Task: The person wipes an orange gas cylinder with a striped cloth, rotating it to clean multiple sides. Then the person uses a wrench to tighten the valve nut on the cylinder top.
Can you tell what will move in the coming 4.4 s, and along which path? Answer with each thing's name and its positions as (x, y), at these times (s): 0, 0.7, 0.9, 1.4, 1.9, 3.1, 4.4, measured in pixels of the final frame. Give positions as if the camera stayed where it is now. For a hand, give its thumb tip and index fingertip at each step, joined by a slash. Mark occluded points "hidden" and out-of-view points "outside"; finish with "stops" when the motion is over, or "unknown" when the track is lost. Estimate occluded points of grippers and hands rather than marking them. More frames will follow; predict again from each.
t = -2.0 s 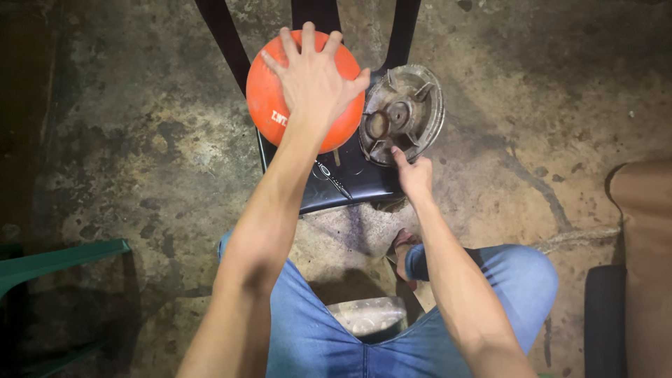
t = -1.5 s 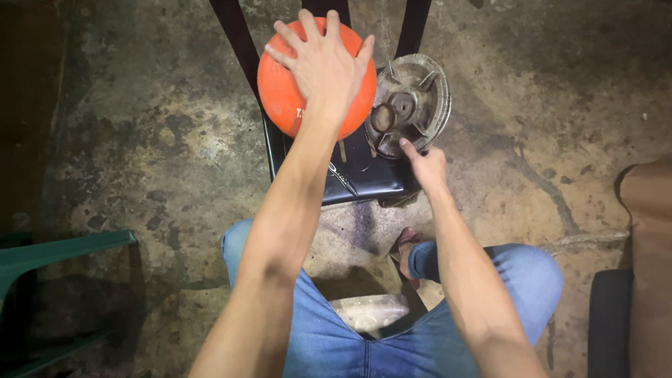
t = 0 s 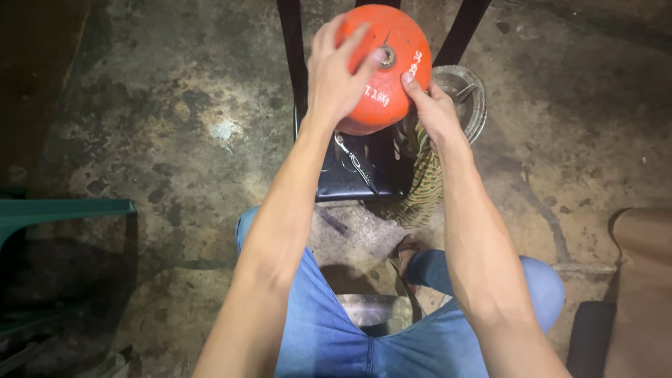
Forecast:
orange gas cylinder: (376, 70) (374, 72) (373, 70) (374, 69) (373, 75) (375, 88) (364, 137)
small metal wrench: (356, 164) (344, 150) (364, 159) (298, 117) (309, 101) hidden hidden
left hand: (379, 55)/(366, 26) (354, 168)/(342, 168) (354, 175)/(346, 165) (304, 137)/(292, 137) (314, 108)/(301, 102) (319, 57)/(342, 56) (337, 89)/(329, 70)
right hand: (407, 77)/(412, 73) (410, 76)/(414, 75) (409, 76)/(413, 74) (409, 75)/(416, 73) (410, 84)/(415, 83) (431, 89)/(416, 92) (423, 119)/(409, 131)

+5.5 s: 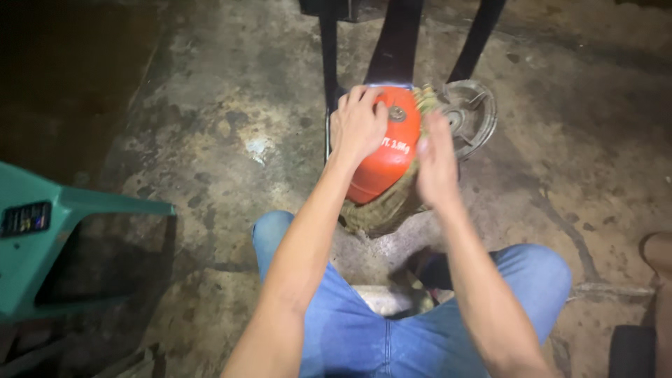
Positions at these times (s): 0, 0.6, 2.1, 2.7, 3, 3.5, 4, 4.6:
striped cloth: (397, 194) (425, 170) (422, 180) (389, 100) (393, 100) (400, 101) (401, 87) (363, 107)
left hand: (381, 107)/(381, 97) (379, 117)/(380, 104) (377, 112)/(363, 72) (383, 113)/(371, 95) (391, 113)/(382, 108) (405, 128)/(409, 82) (396, 82)/(391, 75) (373, 179)/(387, 142)
right hand: (424, 139)/(432, 114) (404, 96)/(393, 96) (412, 102)/(400, 92) (401, 65)/(395, 49) (420, 92)/(416, 80) (434, 98)/(444, 67) (429, 92)/(444, 72) (415, 96)/(413, 86)

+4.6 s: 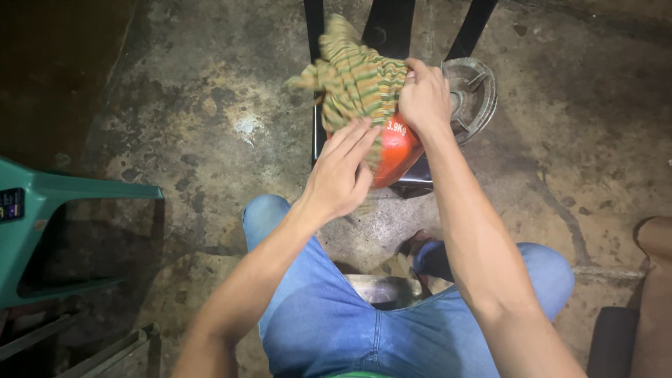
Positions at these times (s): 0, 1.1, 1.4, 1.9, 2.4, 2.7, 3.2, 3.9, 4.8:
orange gas cylinder: (380, 131) (378, 114) (378, 117) (374, 118) (372, 120) (375, 118) stops
striped cloth: (352, 86) (335, 129) (368, 131) (373, 122) (376, 123) (353, 102) (359, 104) (361, 124) (370, 132)
left hand: (363, 165)/(378, 125) (389, 159)/(356, 117) (360, 80)/(348, 57) (366, 85)/(346, 57) (372, 68)/(366, 60) (377, 124)/(375, 99) (381, 124)/(384, 92) (378, 99)/(388, 72) (346, 85)/(341, 71)

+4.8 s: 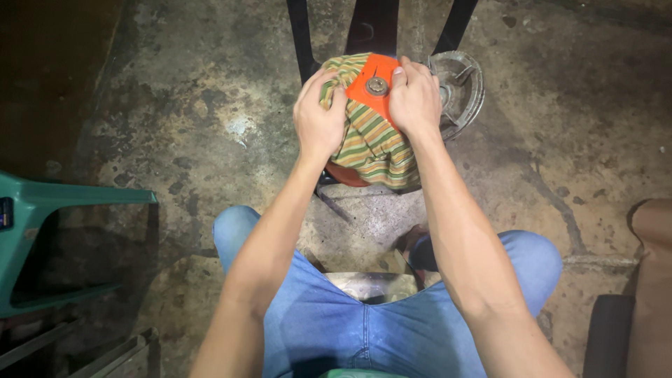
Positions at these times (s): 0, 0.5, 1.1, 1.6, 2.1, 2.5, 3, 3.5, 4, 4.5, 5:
striped cloth: (362, 134) (333, 160) (335, 151) (315, 110) (343, 163) (322, 145) (338, 171) (362, 150) (365, 154) (371, 153) (406, 127)
left hand: (337, 88)/(332, 74) (342, 148)/(316, 130) (307, 91)/(323, 89) (362, 98)/(359, 72) (314, 138)/(317, 129) (305, 120)/(313, 115) (343, 121)/(352, 116) (377, 100)/(376, 60) (385, 118)/(381, 60) (389, 82)/(387, 61) (392, 83)/(378, 46)
right hand: (401, 69)/(403, 58) (401, 71)/(406, 59) (402, 70)/(408, 57) (403, 69)/(408, 57) (401, 68)/(408, 54) (403, 67)/(411, 53) (403, 65)/(411, 53) (401, 68)/(407, 54) (424, 73)/(424, 56) (423, 141)/(422, 146) (418, 81)/(418, 64)

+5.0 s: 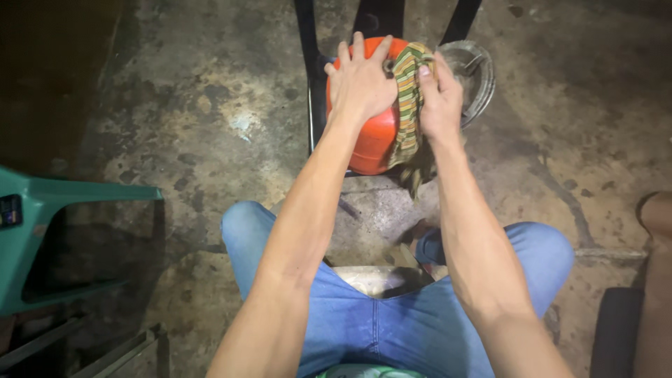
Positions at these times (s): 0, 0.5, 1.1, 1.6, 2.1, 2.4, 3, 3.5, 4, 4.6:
striped cloth: (412, 116) (403, 134) (388, 171) (413, 113) (417, 126) (397, 134) (402, 135) (410, 166) (407, 141) (394, 155)
left hand: (398, 70)/(384, 34) (407, 69)/(389, 37) (404, 79)/(403, 47) (392, 83)/(397, 37) (406, 83)/(350, 48) (395, 84)/(370, 37) (408, 67)/(384, 36) stops
right hand: (424, 69)/(424, 52) (422, 119)/(434, 98) (424, 135)/(410, 131) (418, 58)/(414, 43) (427, 74)/(423, 56) (428, 91)/(445, 74) (427, 96)/(440, 75) (417, 143)/(406, 137) (413, 103)/(423, 78) (371, 155)/(437, 95)

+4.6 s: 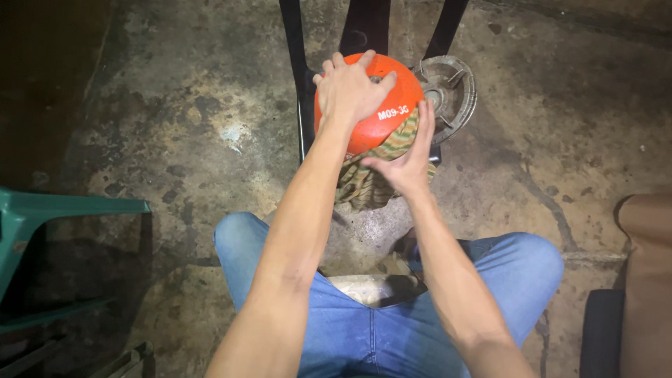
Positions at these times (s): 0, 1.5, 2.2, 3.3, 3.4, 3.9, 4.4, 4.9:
orange gas cylinder: (370, 111) (374, 118) (374, 123) (375, 139) (374, 140) (367, 140) (361, 149) (369, 139)
striped cloth: (383, 163) (382, 183) (385, 190) (362, 219) (363, 220) (432, 145) (411, 136) (411, 179)
left hand: (392, 78)/(368, 50) (395, 83)/(371, 53) (395, 83)/(371, 54) (400, 96)/(378, 69) (398, 99)/(378, 70) (397, 101)/(374, 70) (390, 115)/(361, 83) (381, 118)/(354, 83)
right hand: (361, 162)/(424, 104) (407, 158)/(389, 149) (418, 168)/(406, 162) (408, 198)/(388, 184) (409, 198)/(391, 188) (473, 112)/(448, 98) (406, 74)/(394, 87) (421, 112)/(409, 116)

